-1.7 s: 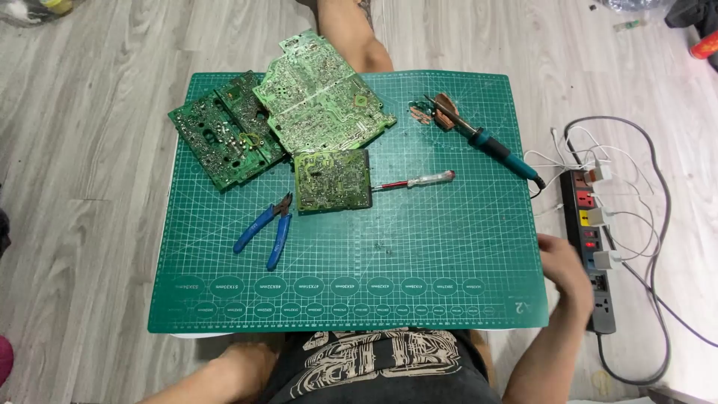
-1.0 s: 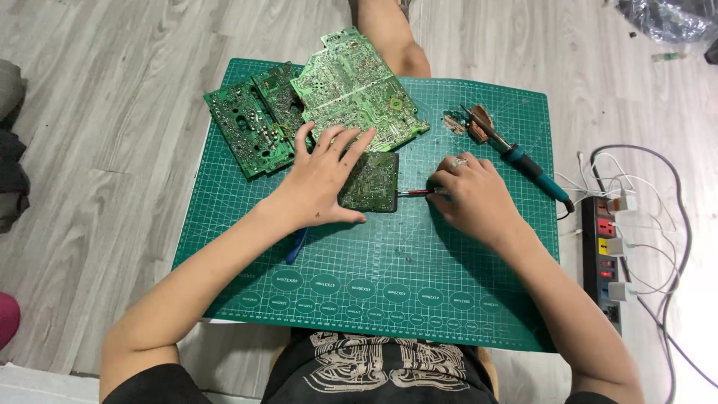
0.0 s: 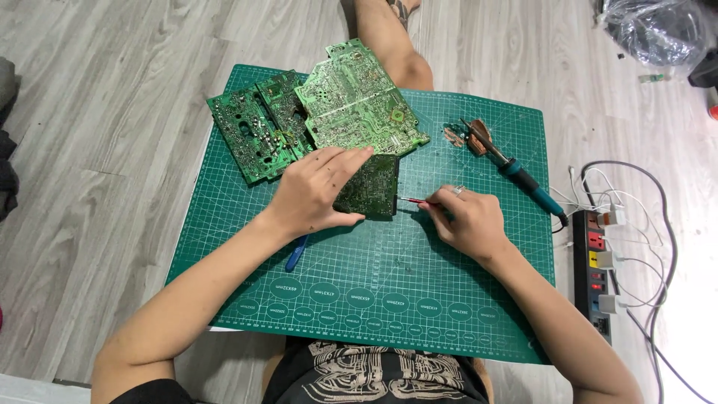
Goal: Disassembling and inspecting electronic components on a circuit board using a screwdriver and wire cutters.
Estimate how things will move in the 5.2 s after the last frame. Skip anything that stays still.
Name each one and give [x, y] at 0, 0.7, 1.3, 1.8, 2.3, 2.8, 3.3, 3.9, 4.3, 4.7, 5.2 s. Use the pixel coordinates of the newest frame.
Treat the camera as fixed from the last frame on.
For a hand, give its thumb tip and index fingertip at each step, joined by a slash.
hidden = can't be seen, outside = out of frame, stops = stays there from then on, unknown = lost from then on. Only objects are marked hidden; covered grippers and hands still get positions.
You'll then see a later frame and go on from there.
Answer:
small dark green circuit board: [360, 185] [359, 188] [361, 182] [352, 175] [351, 174] [355, 183] [357, 178] [354, 174] [353, 175] [355, 168] [352, 174]
red screwdriver with clear handle: [438, 205] [435, 210] [440, 203] [430, 209] [430, 216] [430, 218] [432, 209] [431, 215] [430, 215] [436, 206] [431, 218]
left hand: [369, 216]/[376, 147] [373, 216]/[374, 163] [373, 207]/[372, 157] [371, 188]/[366, 141] [373, 186]/[361, 142] [371, 192]/[369, 155] [369, 189]/[369, 149] [366, 190]/[364, 142] [368, 192]/[361, 142] [370, 186]/[355, 137] [373, 191]/[355, 144]
right hand: [431, 203]/[434, 205] [430, 203]/[431, 208] [433, 200]/[438, 202] [439, 215]/[428, 205] [438, 217]/[429, 210] [435, 213]/[425, 213] [435, 204]/[428, 207] [433, 211]/[429, 211] [427, 211]/[426, 213] [435, 201]/[434, 206] [432, 212]/[427, 214]

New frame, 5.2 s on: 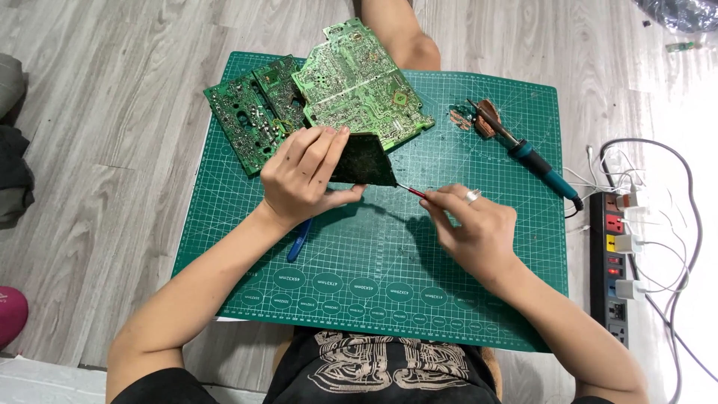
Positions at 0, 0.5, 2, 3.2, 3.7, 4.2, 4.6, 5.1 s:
left hand: [370, 175]/[347, 126] [366, 168]/[344, 122] [374, 170]/[339, 123] [360, 172]/[354, 141] [350, 171]/[355, 143] [352, 175]/[354, 145] [358, 176]/[352, 140] [367, 165]/[330, 120]
right hand: [431, 196]/[426, 197] [438, 186]/[431, 188] [434, 194]/[420, 178] [434, 196]/[414, 187] [433, 190]/[415, 187] [449, 196]/[422, 190] [446, 199]/[425, 190] [433, 202]/[421, 187]

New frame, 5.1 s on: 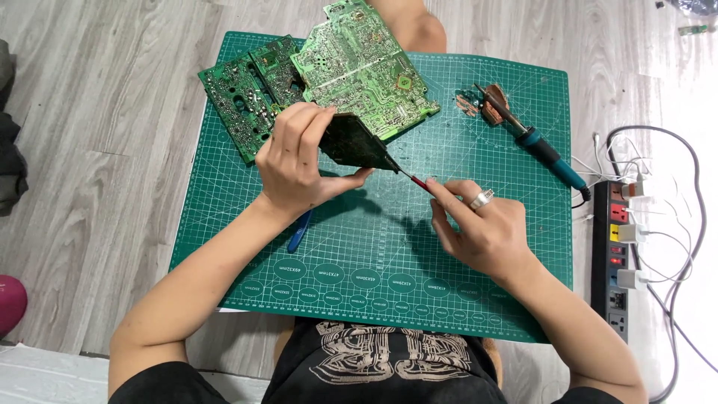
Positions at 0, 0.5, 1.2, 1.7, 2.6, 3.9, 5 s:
red screwdriver with clear handle: [435, 194] [438, 200] [436, 202] [435, 203] [432, 205] [444, 194] [458, 182]
left hand: [372, 154]/[336, 106] [371, 155]/[325, 104] [376, 160]/[321, 114] [375, 159]/[324, 117] [377, 164]/[321, 110] [376, 159]/[321, 115] [382, 174]/[330, 87]
right hand: [440, 194]/[428, 178] [444, 202]/[433, 185] [440, 203]/[431, 186] [440, 204]/[428, 186] [422, 204]/[420, 186] [459, 187]/[431, 179] [455, 177]/[459, 163]

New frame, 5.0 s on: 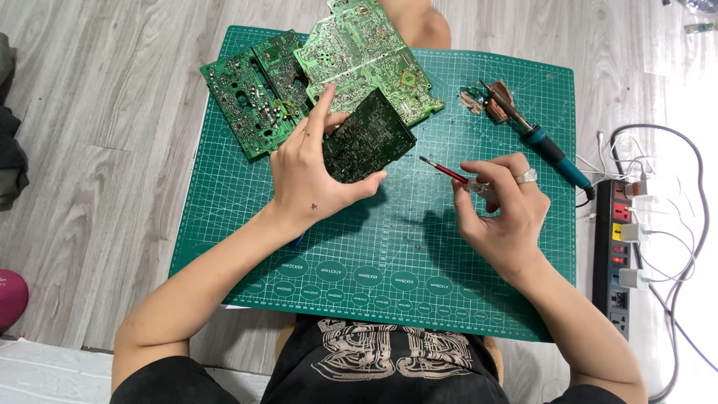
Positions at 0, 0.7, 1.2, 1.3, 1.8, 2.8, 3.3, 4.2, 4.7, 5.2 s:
small dark green circuit board: [366, 139] [370, 144] [371, 142] [369, 140] [366, 142] [371, 144] [375, 151] [393, 169] stops
red screwdriver with clear handle: [461, 180] [463, 173] [463, 174] [462, 174] [456, 178] [460, 175] [460, 181] [489, 190] [484, 187] [490, 202]
left hand: [384, 171]/[332, 83] [386, 176]/[335, 85] [387, 177]/[342, 87] [387, 175]/[343, 87] [379, 173]/[364, 97] [380, 171]/[371, 104] [379, 167]/[397, 135] [395, 183]/[409, 147] [402, 195]/[406, 149] [393, 187]/[414, 159]
right hand: [458, 175]/[462, 161] [458, 174]/[461, 162] [465, 172]/[460, 162] [464, 172]/[458, 164] [464, 175]/[456, 176] [465, 173]/[460, 172] [442, 175]/[446, 169] [433, 188]/[458, 204] [436, 192]/[460, 207] [430, 192]/[458, 198]

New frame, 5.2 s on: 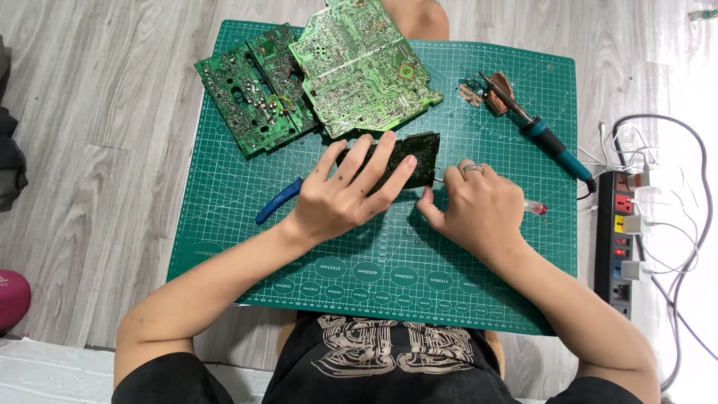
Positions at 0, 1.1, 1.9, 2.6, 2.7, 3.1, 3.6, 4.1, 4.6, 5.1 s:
small dark green circuit board: [397, 163] [398, 168] [397, 166] [379, 147] [381, 151] [388, 158] [389, 166] [387, 166] [393, 162] [385, 150]
red screwdriver with clear handle: [491, 195] [490, 188] [481, 187] [472, 181] [475, 174] [474, 167] stops
left hand: [392, 181]/[413, 152] [397, 182]/[414, 149] [404, 194]/[403, 142] [393, 174]/[379, 116] [395, 178]/[382, 120] [397, 176]/[395, 130] [393, 178]/[406, 166] [393, 179]/[409, 166] [397, 176]/[411, 163] [397, 176]/[385, 117]
right hand: [430, 186]/[459, 191] [430, 189]/[459, 196] [436, 191]/[463, 202] [435, 178]/[450, 168] [433, 178]/[435, 157] [435, 191]/[408, 177] [426, 196]/[408, 188] [424, 196]/[414, 192] [424, 187]/[419, 187] [418, 195]/[422, 145]

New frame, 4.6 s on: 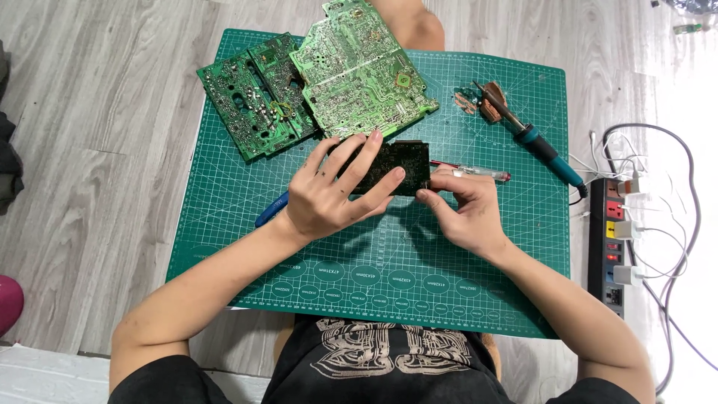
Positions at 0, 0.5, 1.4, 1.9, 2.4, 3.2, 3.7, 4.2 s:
small dark green circuit board: [389, 167] [382, 155] [375, 150] [373, 149] [374, 154] [391, 174] stops
left hand: [394, 180]/[407, 167] [393, 180]/[383, 123] [385, 178]/[376, 116] [384, 179]/[376, 115] [385, 184]/[382, 120] [387, 196]/[416, 153] [387, 195]/[414, 151] [389, 190]/[414, 152]
right hand: [419, 192]/[414, 191] [414, 199]/[417, 151] [443, 183]/[449, 136] [428, 185]/[432, 147] [437, 178]/[434, 153] [420, 199]/[423, 186] [419, 201]/[425, 187] [419, 191]/[420, 175]

